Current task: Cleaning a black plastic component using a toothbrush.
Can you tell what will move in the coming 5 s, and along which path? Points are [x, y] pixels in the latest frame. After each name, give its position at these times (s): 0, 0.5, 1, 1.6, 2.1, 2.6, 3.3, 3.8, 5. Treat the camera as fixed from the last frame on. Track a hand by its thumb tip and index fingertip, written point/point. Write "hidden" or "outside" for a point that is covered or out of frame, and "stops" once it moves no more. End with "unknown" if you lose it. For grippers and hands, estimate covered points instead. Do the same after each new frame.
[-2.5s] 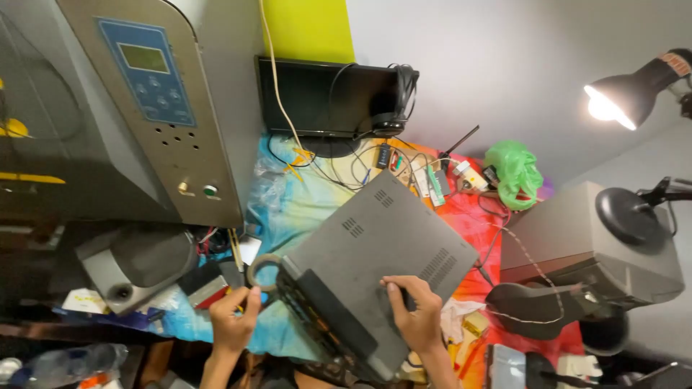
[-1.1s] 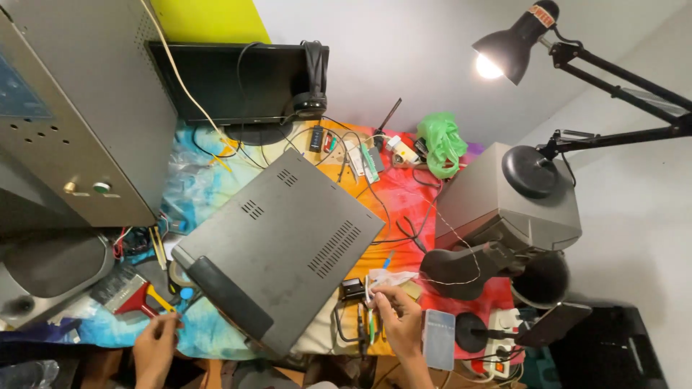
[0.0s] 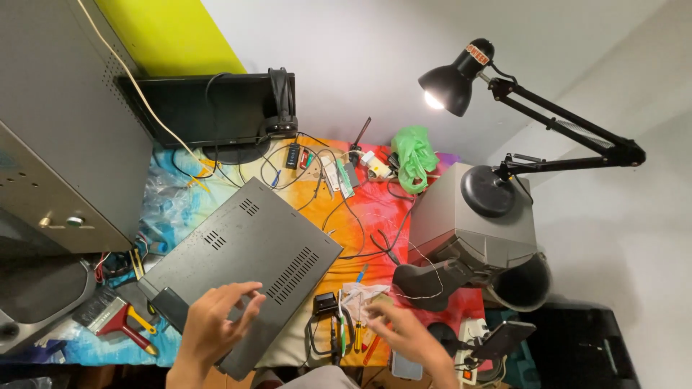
green and white toothbrush: [342, 322] [342, 322] [342, 322] [342, 322] [382, 308] [415, 316] [408, 331] outside outside
black plastic frame component: [322, 326] [322, 326] [322, 326] [322, 326] [367, 304] [386, 321] [357, 377] outside outside
left hand: [260, 300]/[258, 288] [292, 268]/[317, 250] [391, 384]/[412, 333] [384, 358]/[388, 346] [368, 334]/[370, 333] [381, 344]/[380, 339] [344, 370]/[347, 377] outside outside
right hand: [372, 326]/[366, 312] [425, 309]/[427, 271] [397, 292]/[366, 274] [385, 332]/[387, 321] [383, 325]/[385, 317] [425, 340]/[412, 336] [390, 357]/[391, 356] outside outside

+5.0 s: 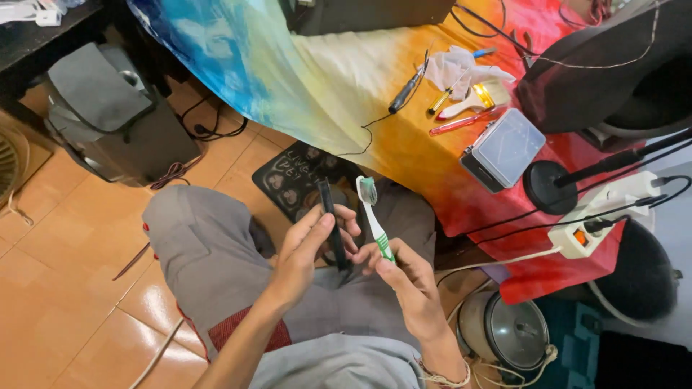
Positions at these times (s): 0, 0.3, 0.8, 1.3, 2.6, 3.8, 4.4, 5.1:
green and white toothbrush: [375, 225] [377, 249] [347, 265] [335, 275] [333, 193] [376, 263] [379, 269] [382, 276]
black plastic frame component: [331, 225] [322, 267] [293, 239] [271, 238] [279, 95] [314, 218] [305, 227] [311, 223]
left hand: [326, 219]/[350, 214] [329, 255]/[340, 213] [286, 223]/[301, 180] [275, 228]/[289, 186] [292, 156]/[304, 136] [325, 220]/[327, 182] [323, 231]/[321, 188] [320, 231]/[324, 187]
right hand: [382, 264]/[374, 267] [393, 282]/[368, 266] [360, 307]/[346, 278] [352, 316]/[339, 270] [346, 216]/[335, 195] [393, 290]/[368, 263] [401, 299]/[378, 273] [402, 304]/[382, 278]

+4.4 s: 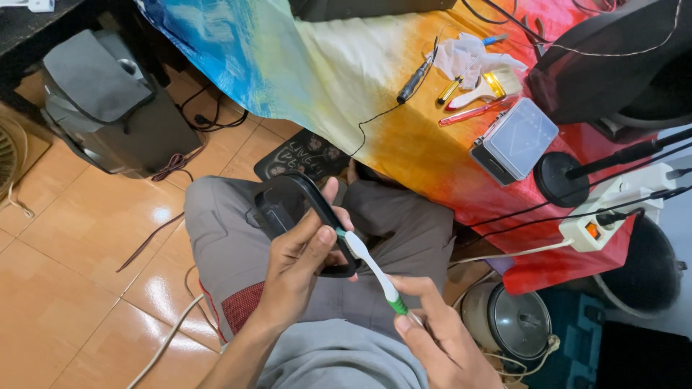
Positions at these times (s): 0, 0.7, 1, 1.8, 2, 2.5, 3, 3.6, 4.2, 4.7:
green and white toothbrush: [386, 284] [387, 293] [385, 297] [381, 294] [389, 276] [376, 289] [371, 284] [367, 305] [377, 282] [364, 293]
black plastic frame component: [306, 221] [310, 219] [316, 212] [312, 213] [338, 230] [300, 205] [331, 221] [328, 217] [353, 212] [343, 194]
left hand: [329, 231]/[334, 184] [325, 230]/[338, 184] [325, 227]/[340, 183] [324, 228]/[338, 184] [360, 247]/[374, 205] [311, 218]/[320, 174] [333, 238]/[358, 193] [322, 246]/[353, 210] [357, 261]/[394, 244] [291, 222]/[351, 226]
right hand: [405, 322]/[384, 289] [406, 329]/[387, 295] [408, 331]/[385, 298] [394, 330]/[377, 319] [400, 313]/[379, 303] [385, 324]/[377, 314] [377, 318]/[367, 308] [374, 330]/[368, 333] [381, 314]/[372, 317] [374, 320]/[382, 329]

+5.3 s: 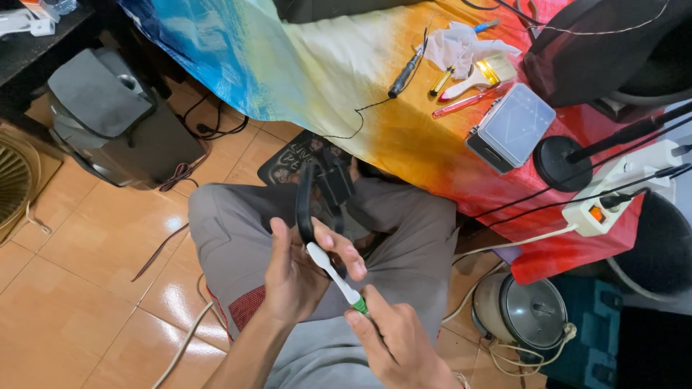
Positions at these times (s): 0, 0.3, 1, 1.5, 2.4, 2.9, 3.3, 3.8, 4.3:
green and white toothbrush: [346, 289] [344, 291] [382, 270] [399, 219] [397, 188] [404, 192] [406, 199] [380, 232] [385, 258]
black plastic frame component: [318, 200] [310, 203] [334, 213] [355, 211] [379, 203] [382, 209] [384, 215] [374, 214] [355, 219]
left hand: [273, 221]/[324, 248] [291, 224]/[338, 230] [353, 269]/[371, 271] [374, 281]/[369, 281] unknown
right hand: [354, 318]/[357, 323] [354, 321]/[352, 316] [393, 310]/[383, 299] [389, 255]/[381, 251] [387, 208]/[387, 231] [393, 214]/[391, 237] [396, 221]/[391, 240] [372, 265]/[368, 264] [392, 292]/[386, 258]

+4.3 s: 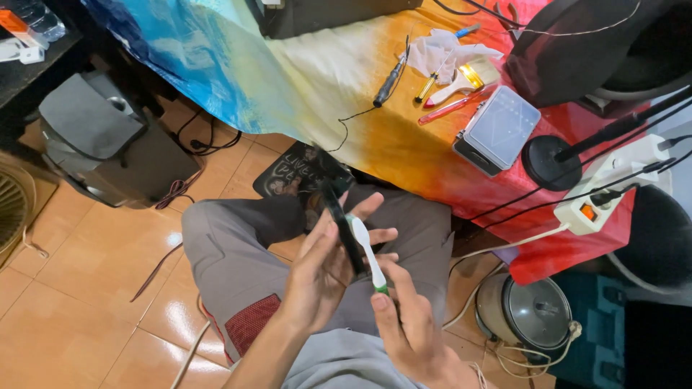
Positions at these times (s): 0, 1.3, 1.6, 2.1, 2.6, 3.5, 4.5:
green and white toothbrush: [373, 265] [366, 261] [362, 295] [357, 289] [368, 264] [360, 264] [367, 277]
black plastic frame component: [339, 227] [319, 229] [297, 217] [293, 208] [314, 219] [323, 226] [297, 212]
left hand: [329, 222]/[351, 190] [325, 236]/[343, 196] [308, 229]/[322, 189] [313, 237]/[322, 185] [345, 251]/[358, 210] [324, 236]/[339, 197] [314, 233]/[325, 200]
right hand: [381, 298]/[375, 264] [371, 297]/[362, 288] [369, 317]/[361, 307] [365, 310]/[357, 307] [375, 290]/[364, 287] [368, 290]/[362, 291] [373, 299]/[370, 300]

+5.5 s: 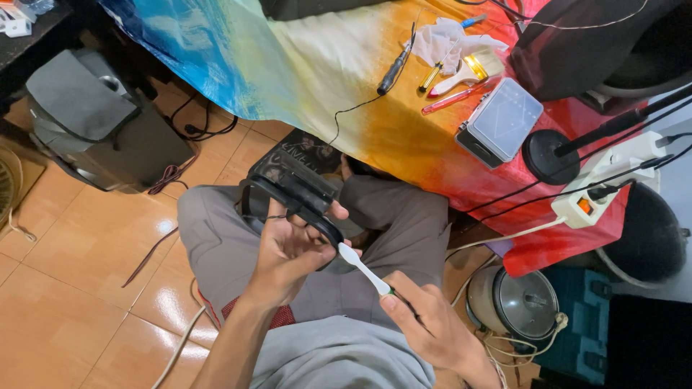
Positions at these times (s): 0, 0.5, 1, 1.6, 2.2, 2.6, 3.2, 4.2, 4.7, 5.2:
green and white toothbrush: [376, 280] [375, 284] [378, 259] [376, 263] [387, 247] [380, 262] [369, 265] [378, 254] [370, 263] [368, 258]
black plastic frame component: [293, 209] [299, 228] [334, 247] [327, 241] [345, 230] [342, 225] [349, 232] [348, 233] [335, 223] [331, 223]
left hand: [325, 257]/[310, 185] [337, 286]/[347, 220] [373, 297]/[367, 227] [362, 290]/[352, 199] [354, 290]/[355, 198] [329, 284]/[348, 190] [317, 281]/[355, 192] [350, 297]/[356, 194] [348, 292]/[341, 188] [336, 288]/[328, 181]
right hand: [387, 302]/[385, 306] [390, 307]/[385, 309] [391, 292]/[375, 285] [388, 291]/[368, 269] [395, 279]/[391, 295] [392, 293]/[385, 298] [385, 296]/[374, 292] [384, 285]/[379, 287] [378, 293]/[377, 289] [374, 279]/[383, 265]

